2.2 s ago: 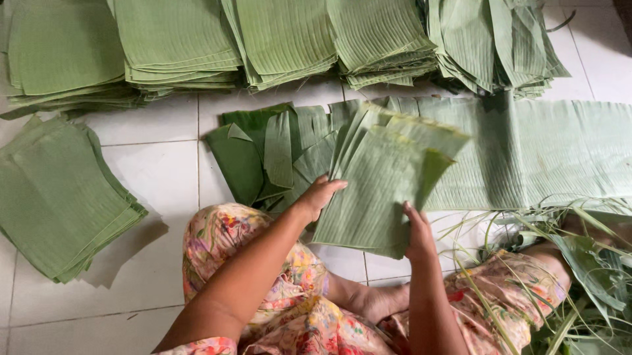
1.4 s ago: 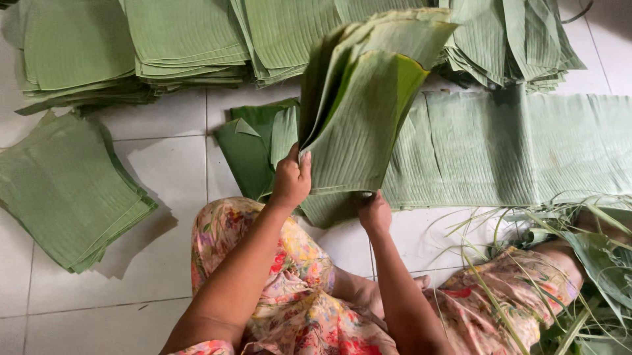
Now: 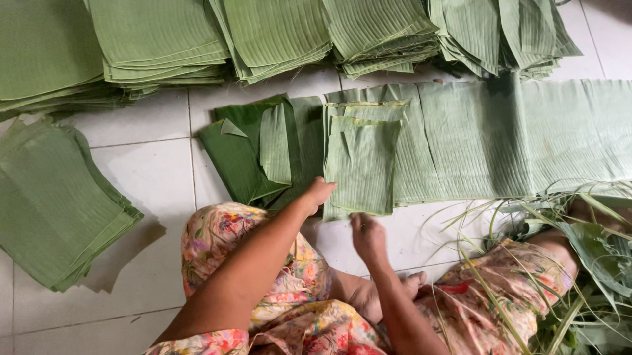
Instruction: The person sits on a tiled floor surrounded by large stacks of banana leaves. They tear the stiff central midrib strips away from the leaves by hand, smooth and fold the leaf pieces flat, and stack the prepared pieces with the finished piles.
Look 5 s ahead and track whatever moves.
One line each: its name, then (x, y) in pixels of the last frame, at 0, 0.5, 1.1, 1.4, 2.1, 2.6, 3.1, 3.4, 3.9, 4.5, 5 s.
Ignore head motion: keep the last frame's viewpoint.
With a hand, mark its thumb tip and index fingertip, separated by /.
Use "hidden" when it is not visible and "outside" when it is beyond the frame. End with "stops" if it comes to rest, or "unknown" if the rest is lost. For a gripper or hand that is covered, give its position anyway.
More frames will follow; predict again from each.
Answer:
bundle of cut banana leaf sheets: (361, 163) (364, 165) (354, 113) (12, 158) (51, 194) (61, 207) stops
long banana leaf: (484, 140) (484, 140) (484, 140) (484, 140) (484, 140) (425, 145) (398, 144) (375, 143) (405, 156) (386, 145) (394, 136)
left hand: (341, 179)/(338, 180) (343, 179)/(340, 182) (283, 173)/(283, 158) (51, 209)/(36, 197) (82, 217)/(31, 207) (318, 208)/(331, 197) (228, 207)/(225, 193) (221, 191)/(221, 177) (328, 193)/(336, 174) (351, 185)/(353, 166) (354, 192)/(364, 178)
right hand: (354, 212)/(353, 212) (323, 230)/(321, 236) (409, 245)/(417, 244) (399, 234)/(402, 229) (362, 206)/(355, 202) (386, 203)/(381, 199) (395, 196)/(393, 190) (427, 175)/(422, 179) (474, 222)/(468, 220) (370, 205)/(369, 210) (399, 203)/(395, 205)

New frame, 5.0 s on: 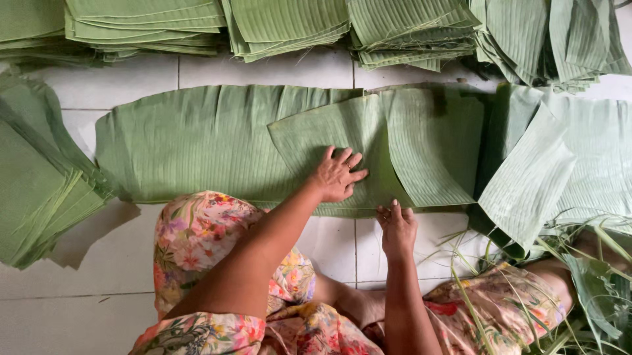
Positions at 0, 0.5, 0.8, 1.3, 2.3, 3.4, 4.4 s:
long banana leaf: (405, 148) (409, 172) (480, 195) (454, 182) (456, 177) (462, 160) (488, 160)
narrow rectangular banana leaf piece: hidden hidden hidden hidden (327, 161) (230, 127) (230, 127)
left hand: (351, 187)/(365, 172) (359, 194)/(360, 171) (360, 198)/(369, 164) (352, 170)/(363, 175) (333, 166)/(330, 173) (355, 180)/(360, 159) (357, 190)/(358, 159)
right hand: (397, 203)/(392, 205) (396, 238)/(389, 237) (505, 244)/(496, 233) (378, 215)/(368, 217) (391, 208)/(383, 211) (334, 211)/(328, 218) (412, 224)/(410, 227)

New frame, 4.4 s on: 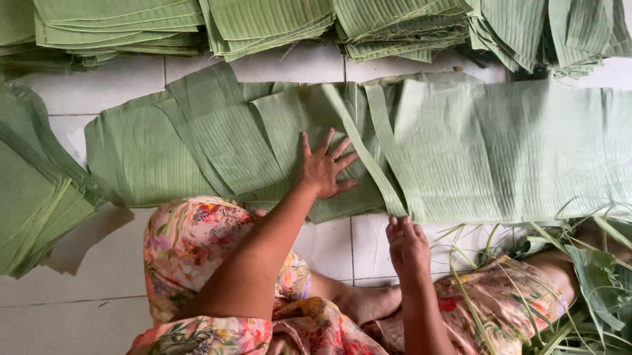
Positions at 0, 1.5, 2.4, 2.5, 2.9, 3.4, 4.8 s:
long banana leaf: (484, 153) (463, 143) (493, 172) (516, 180) (473, 153) (464, 186) (491, 179)
stack of torn banana leaf sheets: hidden hidden hidden hidden (302, 130) (333, 109) (319, 132)
left hand: (354, 185)/(355, 153) (361, 188)/(372, 177) (365, 191)/(374, 164) (366, 191)/(375, 162) (336, 124)/(326, 92) (323, 97)/(301, 70) (363, 187)/(371, 160)
right hand: (411, 217)/(409, 220) (390, 206)/(386, 211) (477, 268)/(470, 268) (518, 286)/(504, 288) (369, 238)/(365, 242) (369, 280)/(365, 283) (427, 257)/(425, 258)

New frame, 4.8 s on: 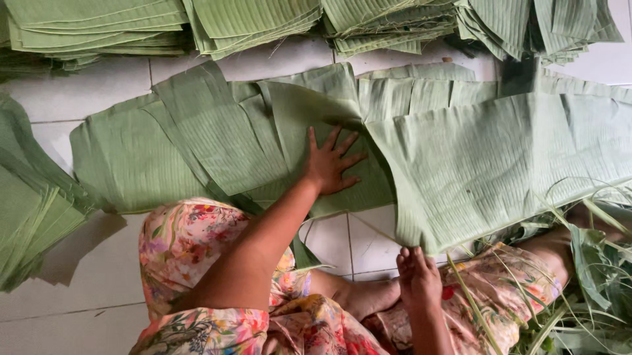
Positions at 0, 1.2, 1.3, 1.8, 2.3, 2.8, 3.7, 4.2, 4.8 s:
long banana leaf: (484, 168) (449, 139) (449, 135) (469, 165) (477, 182) (404, 134) (429, 162) (499, 214) (409, 172)
thin pale midrib strip: hidden hidden hidden hidden (408, 302) (378, 290) (331, 269) (431, 259) (356, 294)
left hand: (358, 182)/(365, 154) (357, 183)/(369, 169) (358, 183)/(369, 168) (359, 182)/(367, 158) (336, 152)/(360, 131) (358, 173)/(365, 161) (357, 178)/(365, 152) (361, 175)/(369, 149) (323, 114)/(320, 95)
right hand: (424, 248)/(421, 249) (410, 200)/(408, 200) (411, 198)/(410, 195) (413, 230)/(409, 233) (455, 270)/(446, 270) (343, 210)/(340, 214) (406, 230)/(403, 230) (557, 298)/(537, 287) (374, 237)/(371, 242)

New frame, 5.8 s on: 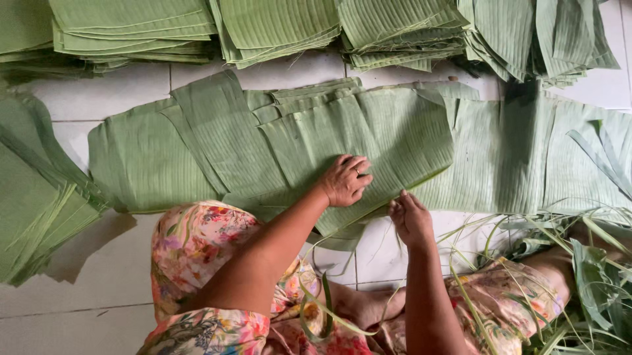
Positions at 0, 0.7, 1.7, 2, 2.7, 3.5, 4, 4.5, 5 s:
long banana leaf: (365, 148) (393, 159) (366, 173) hidden hidden hidden hidden hidden hidden
stack of torn banana leaf sheets: (316, 104) (316, 104) (326, 142) (338, 151) (341, 149) (338, 155) (338, 157) (341, 166) (324, 178)
thin pale midrib strip: (341, 316) (332, 305) (321, 275) (306, 257) (317, 258) (314, 297) hidden hidden hidden
left hand: (361, 190)/(368, 177) (363, 191)/(373, 171) (335, 133)/(332, 120) (362, 181)/(371, 168) (370, 195)/(379, 176) (365, 188)/(370, 159) (365, 186)/(369, 157) (321, 164)/(308, 154) (308, 160)/(289, 161)
right hand: (401, 192)/(394, 194) (409, 206)/(402, 204) (369, 229)/(364, 232) (351, 226)/(345, 230) (421, 206)/(418, 205) (326, 248)/(323, 260) (592, 314)/(589, 317) (585, 212)/(603, 201) (364, 161)/(375, 158)

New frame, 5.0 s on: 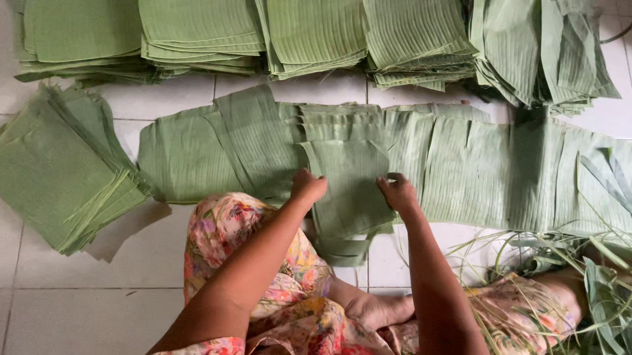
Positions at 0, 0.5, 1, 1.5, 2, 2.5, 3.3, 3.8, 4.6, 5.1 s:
stack of torn banana leaf sheets: (346, 177) (362, 188) (405, 161) (387, 181) (359, 163) (359, 160) (386, 130) (39, 131) (68, 172) (68, 172)
dark green leaf scrap strips: (341, 251) (341, 251) (341, 251) (341, 251) (321, 241) (431, 270) hidden hidden hidden hidden
left hand: (326, 173)/(308, 172) (337, 178)/(319, 168) (370, 177)/(370, 161) (361, 169)/(355, 169) (339, 159)/(334, 167) (337, 156)/(331, 163) (304, 166)/(309, 153) (36, 176)/(30, 166) (229, 155)/(226, 153) (275, 163)/(265, 170)
right hand: (379, 175)/(389, 174) (381, 206)/(387, 206) (417, 228)/(420, 219) (407, 215)/(402, 212) (329, 245)/(340, 233) (499, 298)/(503, 297) (362, 246)/(372, 240) (390, 236)/(392, 238) (373, 180)/(374, 169) (286, 181)/(298, 182)

